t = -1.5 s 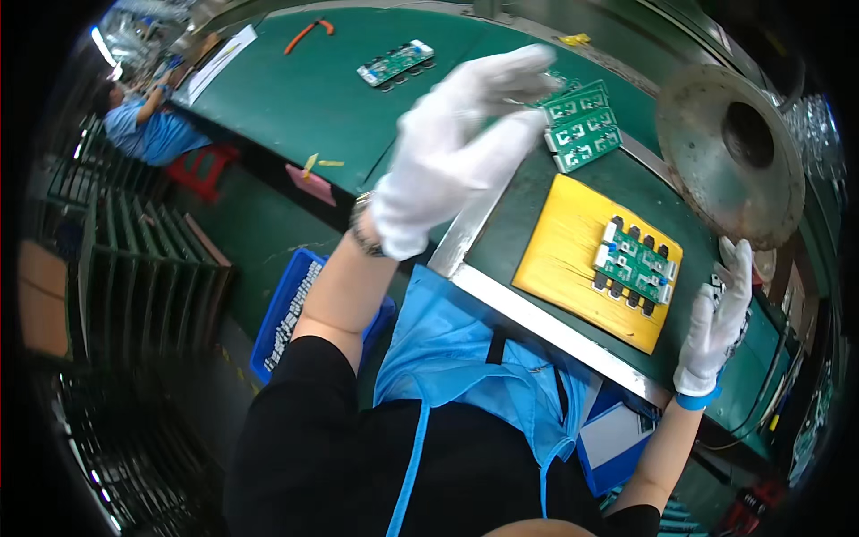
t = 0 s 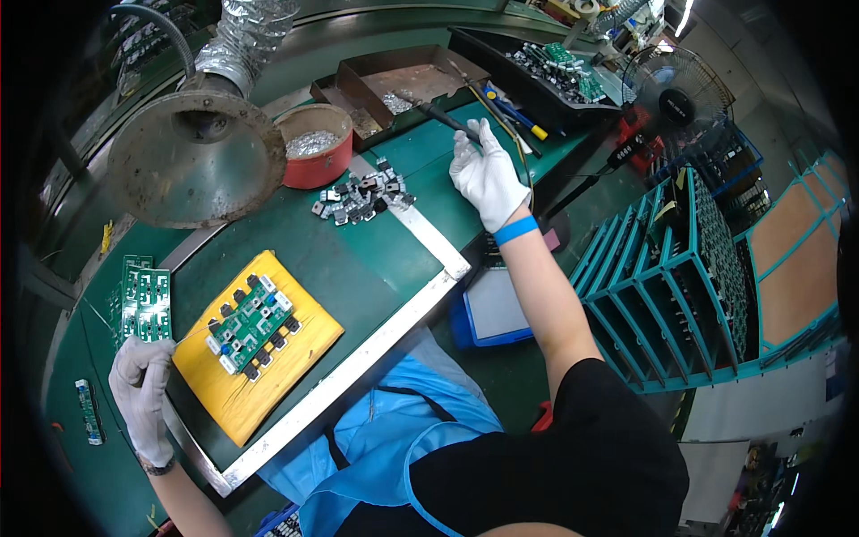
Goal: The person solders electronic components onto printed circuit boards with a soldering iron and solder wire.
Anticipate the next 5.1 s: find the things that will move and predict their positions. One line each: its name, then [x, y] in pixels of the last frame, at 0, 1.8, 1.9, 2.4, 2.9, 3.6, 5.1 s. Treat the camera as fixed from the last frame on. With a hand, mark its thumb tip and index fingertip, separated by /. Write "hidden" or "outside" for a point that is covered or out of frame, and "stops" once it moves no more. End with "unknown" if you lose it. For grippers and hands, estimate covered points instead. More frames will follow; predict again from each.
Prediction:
soldering iron with black handle: [443, 118] [485, 190] [460, 209] [405, 283] [368, 303] [349, 320] [390, 294]
thin silver solder wire: [118, 336] [190, 347] [190, 334] [239, 330] [248, 326] stops
left hand: [160, 357]/[162, 355] [171, 360]/[170, 349] [170, 353]/[172, 343] [208, 354]/[208, 343] [223, 355]/[221, 341] [226, 353]/[224, 340] [220, 347]/[221, 337]
right hand: [487, 120]/[474, 125] [501, 194]/[474, 173] [494, 205]/[456, 186] [407, 282]/[420, 250] [362, 316]/[377, 283] [354, 338]/[355, 308] [392, 299]/[401, 272]

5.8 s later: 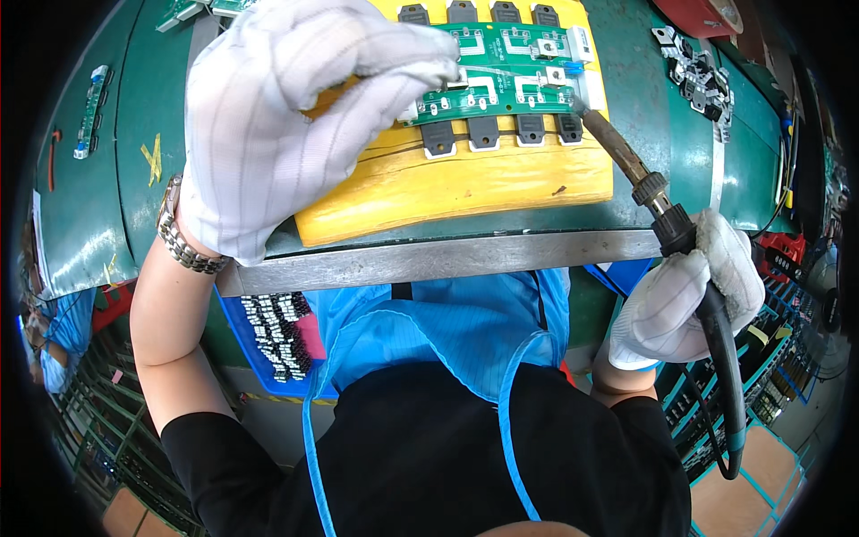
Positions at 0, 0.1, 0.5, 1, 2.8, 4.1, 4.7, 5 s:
soldering iron with black handle: [675, 231] [673, 230] [686, 235] [678, 218] [721, 192] [652, 120] [710, 154] [714, 177]
thin silver solder wire: [490, 70] [481, 49] [489, 61] [488, 81] [154, 269] outside [190, 146] [319, 16]
left hand: [393, 73]/[417, 57] [388, 61]/[411, 41] [390, 61]/[411, 36] [394, 86]/[428, 59] [152, 302]/[142, 288] [486, 221]/[492, 218] [378, 249]/[412, 259] [213, 35]/[222, 8]
right hand: [667, 249]/[678, 221] [674, 254]/[681, 223] [695, 255]/[708, 223] [695, 237]/[706, 204] [708, 138]/[710, 99] [610, 171]/[636, 118] [698, 199]/[714, 141] [745, 213]/[727, 146]

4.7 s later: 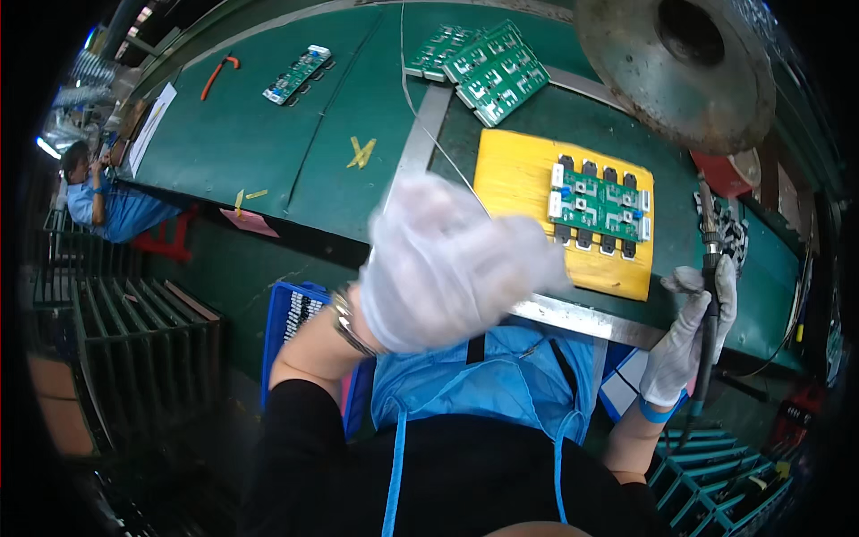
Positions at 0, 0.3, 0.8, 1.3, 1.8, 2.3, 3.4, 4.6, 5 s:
soldering iron with black handle: [711, 266] [716, 286] [690, 312] [689, 255] [672, 253] [652, 261] [682, 310] [678, 308] [684, 312]
thin silver solder wire: [446, 154] [537, 137] [576, 191] [576, 286] [576, 294] [496, 169] [581, 190] [584, 202] [588, 192]
left hand: [516, 265]/[541, 269] [488, 111]/[502, 103] [534, 171]/[534, 165] [531, 259]/[563, 244] [530, 266]/[562, 251] [480, 158]/[479, 137] [539, 168]/[547, 162] [541, 182]/[552, 174] [545, 173]/[559, 167]
right hand: [700, 295]/[717, 258] [734, 304]/[729, 266] [693, 305]/[708, 294] [663, 289]/[692, 257] [638, 275]/[655, 246] [624, 265]/[651, 243] [684, 311]/[693, 301] [681, 307]/[692, 297] [679, 305]/[700, 292]

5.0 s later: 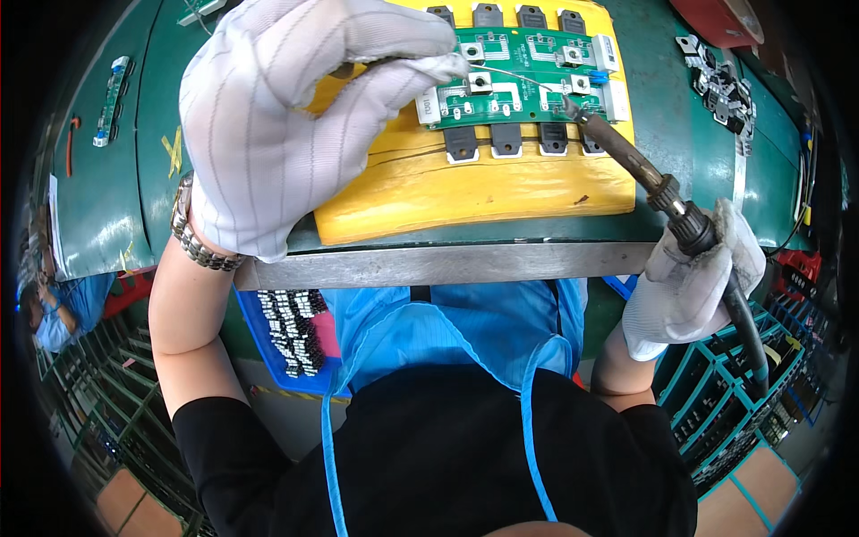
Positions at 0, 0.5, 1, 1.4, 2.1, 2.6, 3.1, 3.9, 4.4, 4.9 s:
soldering iron with black handle: [693, 228] [678, 225] [701, 225] [691, 207] [673, 216] [673, 215] [671, 213] [695, 223] [664, 221] [683, 226]
thin silver solder wire: [501, 71] [505, 96] [469, 21] [453, 23] [451, 82] [466, 86] [254, 44] [247, 37] [464, 99] [472, 64]
left hand: [408, 63]/[428, 44] [417, 91]/[448, 65] [376, 29]/[381, 10] [354, 14]/[359, 1] [388, 84]/[399, 44] [414, 88]/[435, 50] [416, 204]/[458, 178] [400, 194]/[460, 166] [434, 85]/[448, 63] [432, 36]/outside
right hand: [685, 218]/[714, 200] [688, 237]/[701, 210] [725, 244]/[727, 214] [709, 223]/[717, 192] [675, 223]/[690, 200] [676, 215]/[688, 198] [679, 213]/[692, 193] [703, 232]/[704, 202] [671, 233]/[690, 203] [686, 241]/[695, 207]

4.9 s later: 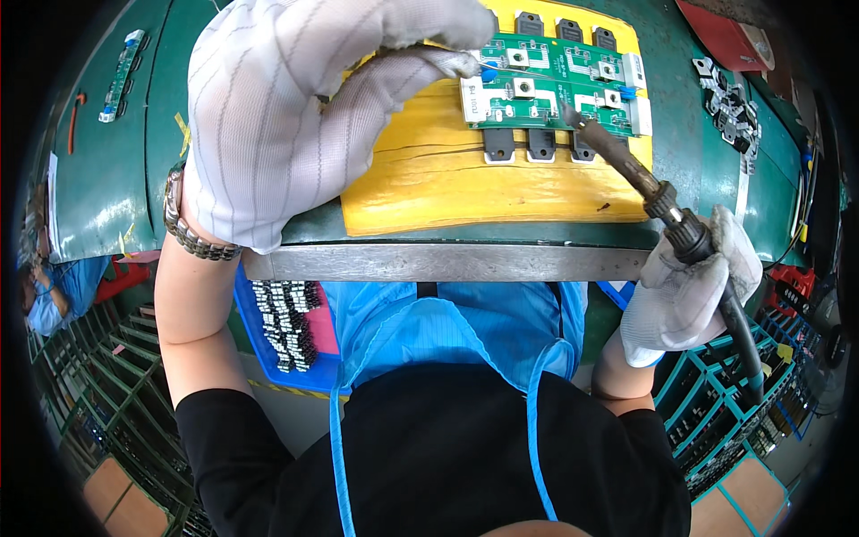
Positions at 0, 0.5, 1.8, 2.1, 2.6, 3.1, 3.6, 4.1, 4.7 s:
soldering iron with black handle: [690, 238] [665, 233] [656, 230] [674, 237] [645, 238] [642, 238] [658, 246] [629, 242] [627, 234]
thin silver solder wire: [507, 71] [495, 110] [471, 111] [462, 62] [461, 117] [460, 110] [459, 100] [476, 107] hidden
left hand: [471, 39]/outside [469, 77]/[481, 54] [421, 97]/[455, 84] [410, 77]/[430, 34] [433, 71]/[454, 17] [476, 119]/[495, 76] [437, 36]/outside [447, 97]/[430, 46] [451, 87]/[437, 39]
right hand: [693, 253]/[701, 220] [679, 262]/[685, 214] [666, 260]/[683, 212] [683, 284]/[685, 221] [641, 277]/[640, 221] [644, 275]/[640, 217] [641, 274]/[650, 219] [598, 275]/[633, 230] [614, 288]/[631, 211]

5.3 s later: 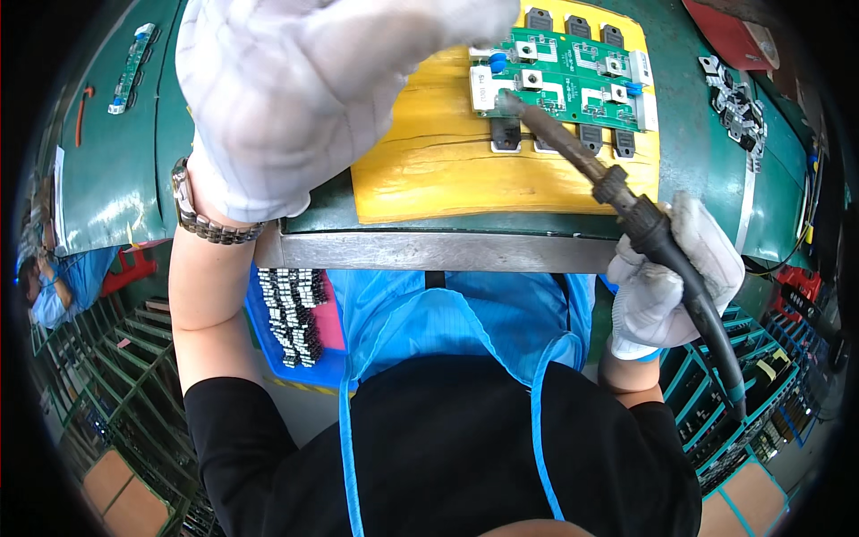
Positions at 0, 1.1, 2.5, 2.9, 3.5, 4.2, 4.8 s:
soldering iron with black handle: [647, 228] [683, 170] [700, 200] [713, 233] [737, 171] [727, 134] [636, 259]
thin silver solder wire: hidden outside outside outside [218, 64] [375, 194] [489, 295]
yellow work pad: [507, 113] [507, 113] [579, 116] [582, 143] [557, 124] [551, 93] [567, 121]
green circuit board with eight black transistors: [562, 78] [562, 78] [597, 55] [588, 78] [539, 86] [539, 86] [548, 110]
left hand: [443, 34]/outside outside outside outside [347, 96]/[348, 78] [379, 247]/[384, 248] [455, 292]/[457, 282]
right hand: [651, 281]/[652, 216] [610, 195]/[665, 171] [583, 233]/[670, 211] [600, 267]/[682, 243] [671, 186]/[720, 164] [678, 148]/[708, 119] [516, 319]/[572, 291]

